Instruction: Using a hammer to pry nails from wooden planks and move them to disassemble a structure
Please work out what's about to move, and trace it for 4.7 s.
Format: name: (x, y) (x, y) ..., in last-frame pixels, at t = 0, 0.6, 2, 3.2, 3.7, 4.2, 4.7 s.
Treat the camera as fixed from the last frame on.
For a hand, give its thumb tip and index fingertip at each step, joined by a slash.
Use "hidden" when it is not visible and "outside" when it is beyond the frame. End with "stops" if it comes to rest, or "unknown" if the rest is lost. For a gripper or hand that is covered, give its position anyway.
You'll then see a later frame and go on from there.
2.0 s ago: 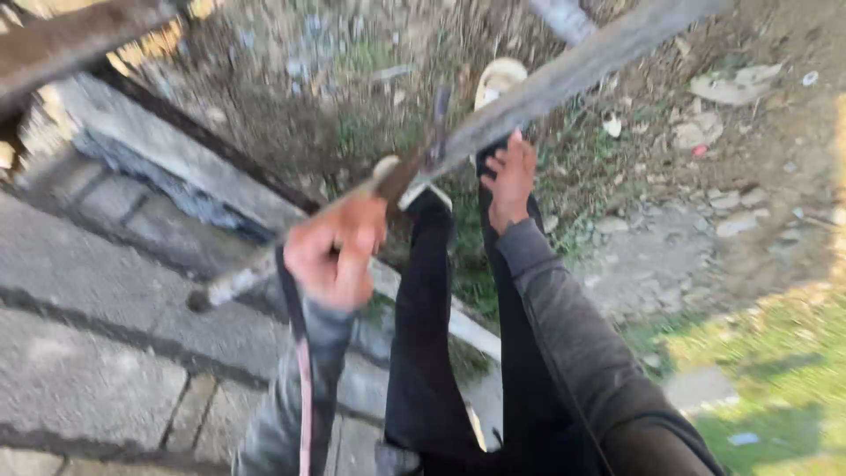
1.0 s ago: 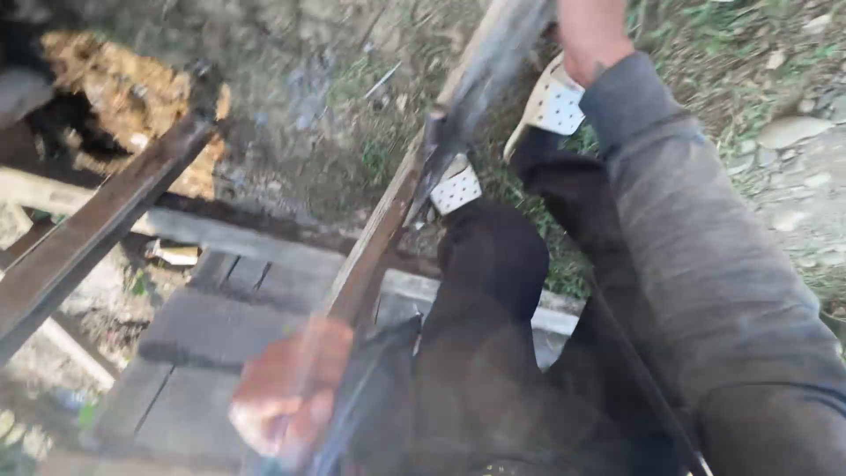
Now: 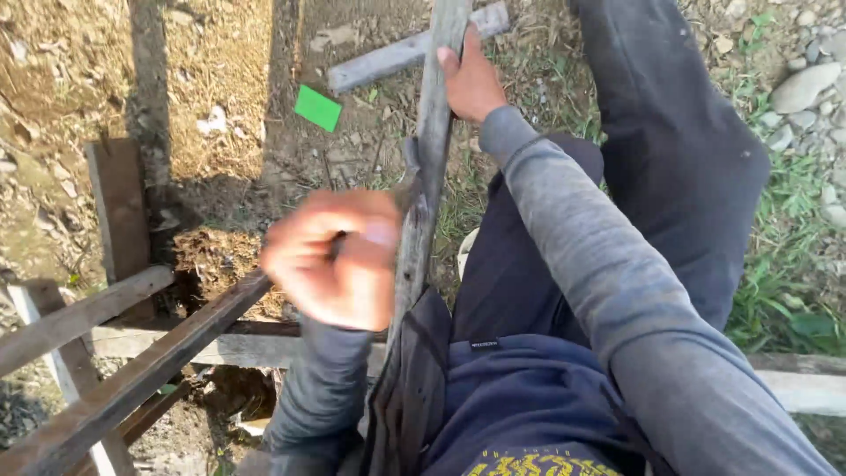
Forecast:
claw hammer with wooden handle: (394, 201) (423, 104) (272, 397) (273, 369) (313, 303) (374, 261) (364, 318)
long pale wooden plank: (432, 132) (425, 146) (427, 208) (388, 195) (408, 163) (406, 153) (410, 145)
left hand: (386, 270)/(370, 289) outside/(403, 29) (211, 473)/(230, 468) (228, 456)/(248, 447) (233, 436)/(263, 398) (340, 411)/(362, 394) (349, 435)/(354, 427)
right hand: (449, 66)/(474, 31) (444, 69)/(462, 31) (419, 167)/(459, 157) (368, 152)/(410, 143) (422, 136)/(428, 145) (421, 130)/(445, 146) (439, 130)/(440, 144)

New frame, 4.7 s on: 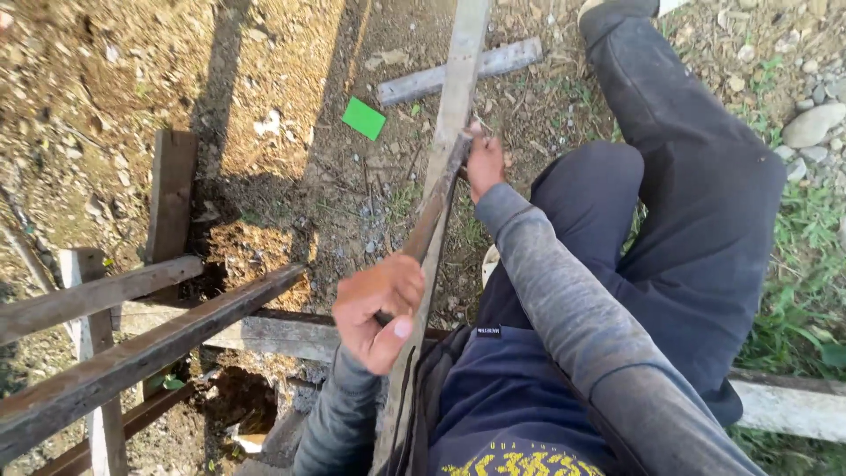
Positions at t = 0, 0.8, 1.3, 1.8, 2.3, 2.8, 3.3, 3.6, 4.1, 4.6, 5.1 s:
claw hammer with wooden handle: (430, 218) (437, 200) (459, 84) (434, 126) (377, 209) (400, 236) (395, 246) (402, 245) (408, 236) stops
rusty nail: hidden hidden hidden hidden (450, 198) (459, 157) (439, 167) (446, 169) (438, 182) stops
left hand: (409, 317)/(406, 328) (403, 274)/(398, 302) outside outside (336, 223)/(311, 237) (400, 310)/(398, 301) (406, 327)/(400, 303) (417, 331)/(411, 310) (427, 321)/(425, 317) (411, 297)/(419, 319) (416, 286)/(418, 315)
right hand: (477, 125)/(476, 141) (461, 164)/(432, 177) (459, 182)/(451, 175) (432, 191)/(440, 184) (459, 196)/(456, 194) (471, 151)/(471, 148) (446, 175)/(451, 167) (456, 177)/(459, 170) (446, 188)/(446, 189) stops

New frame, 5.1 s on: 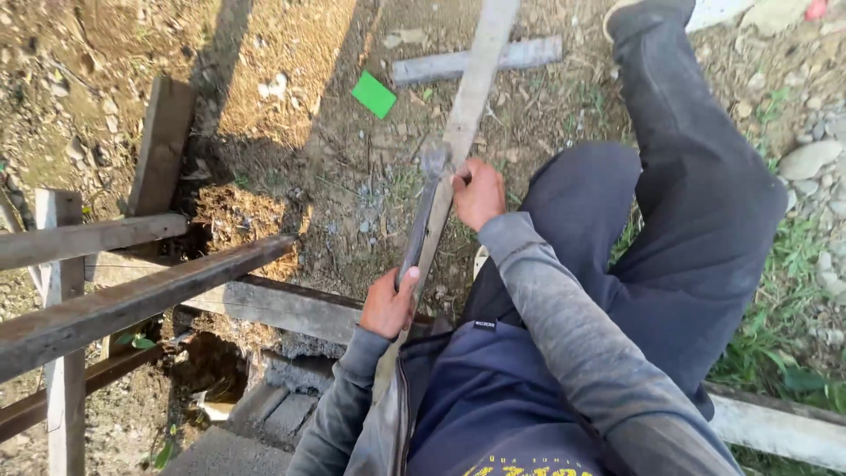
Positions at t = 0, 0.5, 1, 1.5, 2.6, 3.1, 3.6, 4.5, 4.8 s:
claw hammer with wooden handle: (422, 218) (419, 222) (430, 225) (416, 225) (412, 204) (423, 216) (407, 207) (359, 185) (371, 171)
rusty nail: (452, 172) (452, 172) (450, 169) (449, 167) (450, 159) (455, 164) (455, 156) (450, 146) hidden
left hand: (417, 270)/(415, 299) (415, 276)/(415, 310) (418, 282)/(412, 306) (409, 280)/(410, 310) (404, 266)/(410, 297) (415, 272)/(416, 301) (435, 291)/(422, 291) (421, 268)/(407, 268) (424, 259)/(408, 260)
right hand: (456, 180)/(459, 183) (457, 179)/(457, 178) (462, 180)/(469, 186) (454, 180)/(456, 178) (456, 177)/(461, 176) (458, 173)/(464, 175) (504, 169)/(488, 178) (458, 148)/(459, 143) (473, 146)/(474, 146)

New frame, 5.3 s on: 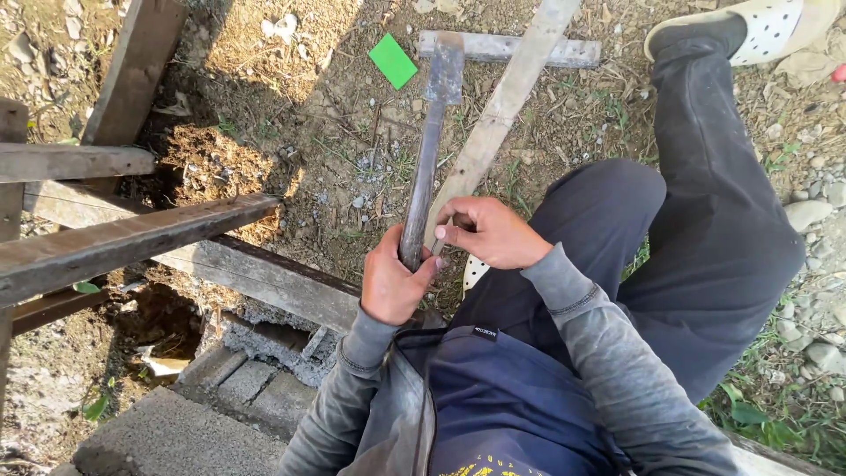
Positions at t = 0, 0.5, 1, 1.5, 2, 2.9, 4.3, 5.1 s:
claw hammer with wooden handle: (426, 156) (425, 156) (446, 211) (443, 212) (438, 194) (437, 199) (430, 194) (445, 199)
rusty nail: (442, 227) (468, 185) (487, 154) (485, 151) (482, 149) (485, 149) (478, 143) (489, 151)
left hand: (437, 263)/(419, 250) (433, 254)/(412, 237) (435, 274)/(427, 286) (431, 270)/(415, 285) (426, 254)/(420, 284) (422, 253)/(417, 285) (407, 252)/(409, 281) (427, 259)/(419, 281)
right hand: (442, 232)/(442, 234) (497, 181)/(489, 184) (496, 156)/(493, 160) (498, 156)/(493, 163) (495, 155)/(491, 164) (490, 162)/(487, 165) (490, 161)/(491, 157) (494, 156)/(493, 161)

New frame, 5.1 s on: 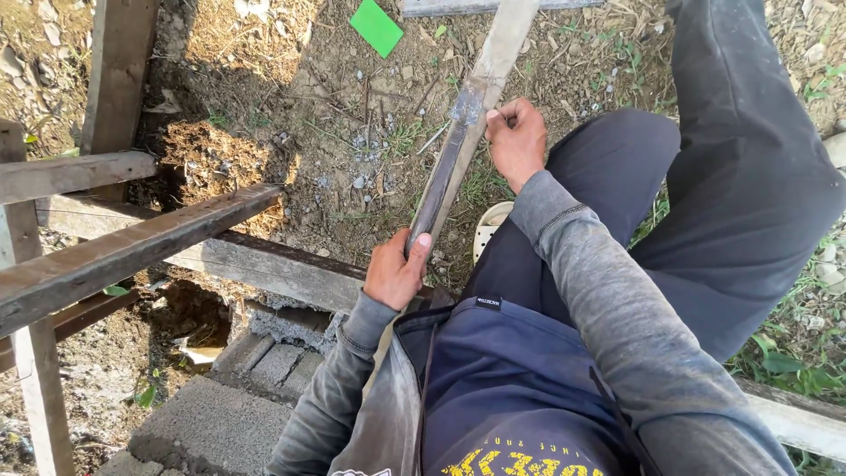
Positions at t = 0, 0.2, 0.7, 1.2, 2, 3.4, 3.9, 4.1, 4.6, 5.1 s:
claw hammer with wooden handle: (442, 172) (447, 178) (452, 179) (452, 166) (413, 161) (417, 191) (432, 180) (438, 173) (510, 83) (467, 89)
bent rusty nail: hidden hidden hidden hidden hidden hidden hidden (669, 166) (602, 308) (582, 324)
left hand: (428, 237)/(424, 260) (430, 239)/(422, 259) (430, 240)/(417, 245) (425, 239)/(413, 231) (398, 235)/(405, 256) (418, 238)/(439, 256) (431, 241)/(445, 256) (454, 252)/(452, 255) (559, 307)/(531, 297) (571, 344)/(558, 323)
right hand: (492, 117)/(492, 123) (495, 119)/(495, 123) (488, 112)/(498, 124) (496, 119)/(501, 118) (499, 112)/(504, 113) (561, 72)/(562, 74) (750, 20)/(734, 19) (738, 122)/(721, 116) (637, 272)/(619, 266) (601, 323)/(588, 307)

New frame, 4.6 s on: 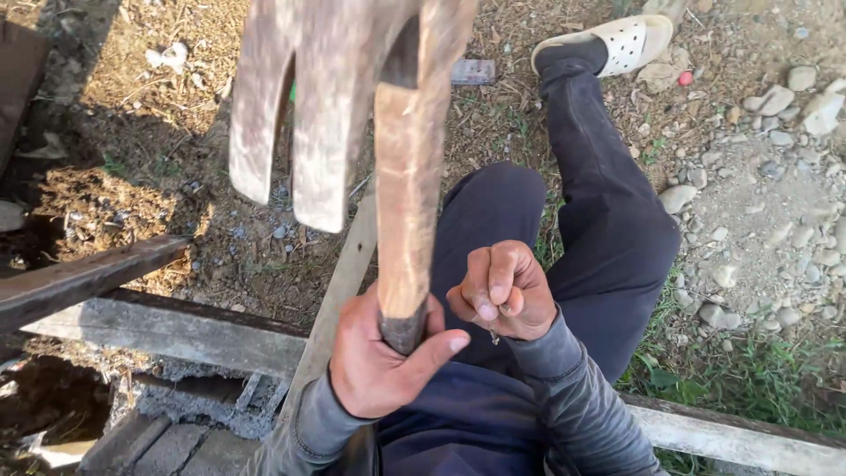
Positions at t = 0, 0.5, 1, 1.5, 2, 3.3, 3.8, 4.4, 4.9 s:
claw hammer with wooden handle: (403, 145) (364, 149) (326, 171) (214, 178) (248, 178) (286, 187) (305, 181) (358, 242) (359, 234)
bent rusty nail: (493, 335) (478, 350) (449, 345) (420, 340) (425, 342) (403, 330) (394, 188) (398, 189) hidden
left hand: (459, 338)/(433, 330) (466, 368)/(453, 349) (446, 343)/(436, 324) (402, 339)/(375, 307) (407, 336)/(382, 310) (387, 316)/(364, 282) (352, 290)/(338, 286) (358, 313)/(333, 310) (340, 302)/(334, 305)
right hand: (516, 300)/(504, 296) (492, 347)/(481, 335) (479, 327)/(464, 315) (553, 388)/(535, 404) (585, 415)/(562, 430) (418, 359)/(421, 330) (399, 202)/(395, 221) (400, 189)/(399, 204) (403, 188)/(402, 200)

